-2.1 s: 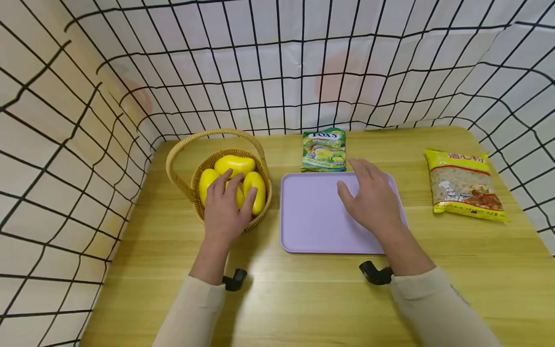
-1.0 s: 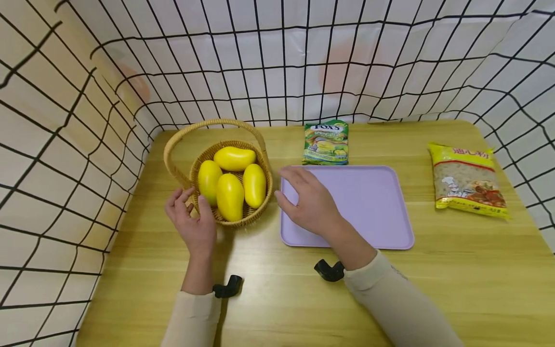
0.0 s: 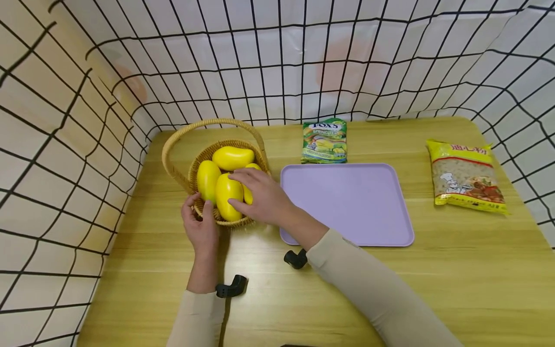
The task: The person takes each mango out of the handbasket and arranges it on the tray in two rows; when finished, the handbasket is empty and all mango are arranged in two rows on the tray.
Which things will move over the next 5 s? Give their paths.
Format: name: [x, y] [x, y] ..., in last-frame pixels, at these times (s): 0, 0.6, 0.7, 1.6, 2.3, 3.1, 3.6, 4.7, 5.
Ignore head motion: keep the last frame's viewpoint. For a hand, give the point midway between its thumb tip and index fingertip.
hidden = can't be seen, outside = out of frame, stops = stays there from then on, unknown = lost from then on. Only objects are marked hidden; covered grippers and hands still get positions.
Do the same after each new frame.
yellow mango: [229, 197] [229, 197] [228, 198] [227, 196] [226, 197] [225, 193] [231, 183] [289, 176] [291, 177]
right hand: [234, 189] [226, 185] [224, 185] [220, 194] [222, 195] [221, 195] [230, 184] [289, 171] [289, 169]

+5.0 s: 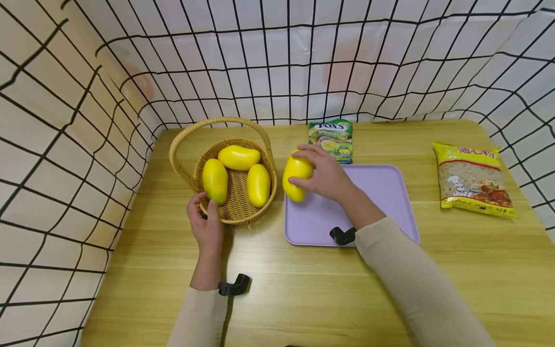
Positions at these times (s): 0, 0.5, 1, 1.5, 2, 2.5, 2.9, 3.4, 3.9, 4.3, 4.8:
right hand: [295, 169] [291, 171] [293, 169] [295, 167] [295, 165] [298, 164] [298, 160] [275, 179] [246, 190] stops

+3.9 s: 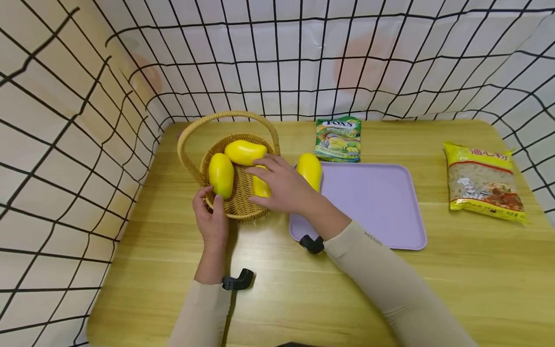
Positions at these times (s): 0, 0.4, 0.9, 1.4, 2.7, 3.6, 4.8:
yellow mango: [263, 182] [263, 184] [262, 183] [257, 185] [255, 187] [260, 179] [347, 172]
right hand: [252, 186] [248, 187] [249, 186] [246, 189] [248, 190] [255, 189] [344, 170]

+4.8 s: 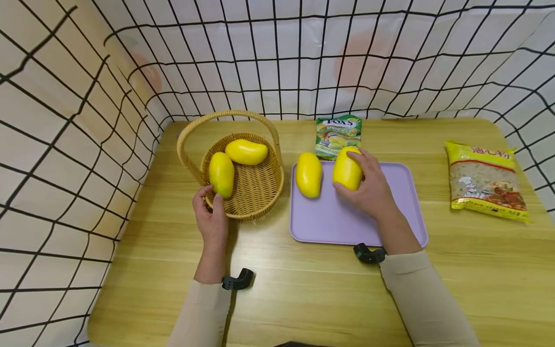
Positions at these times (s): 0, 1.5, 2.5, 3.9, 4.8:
yellow mango: [348, 171] [359, 177] [362, 177] stops
right hand: [345, 169] [359, 172] [360, 170] [364, 166] [277, 192]

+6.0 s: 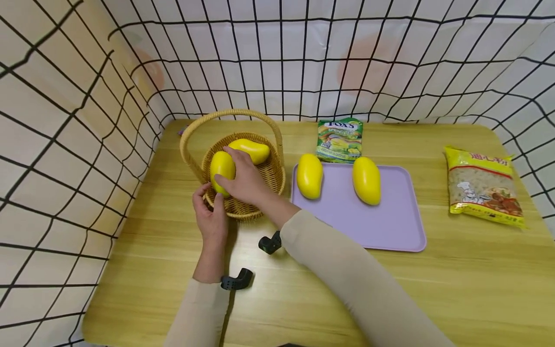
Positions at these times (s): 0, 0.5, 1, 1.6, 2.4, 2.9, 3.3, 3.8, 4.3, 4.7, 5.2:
yellow mango: [222, 173] [222, 172] [221, 172] [220, 172] [220, 172] [227, 158] [237, 163] [274, 182] [302, 204] [311, 219] [308, 222]
right hand: [223, 161] [219, 163] [220, 164] [221, 168] [222, 167] [228, 156] [242, 161] [280, 172] [301, 200] [308, 216] [306, 216]

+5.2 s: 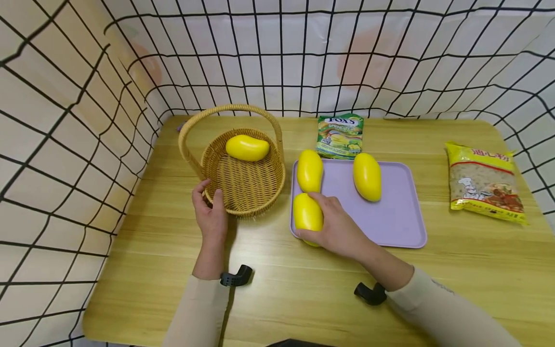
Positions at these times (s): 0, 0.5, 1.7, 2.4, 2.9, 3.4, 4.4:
right hand: [306, 212] [306, 210] [309, 207] [312, 206] [314, 191] [259, 181] [234, 150]

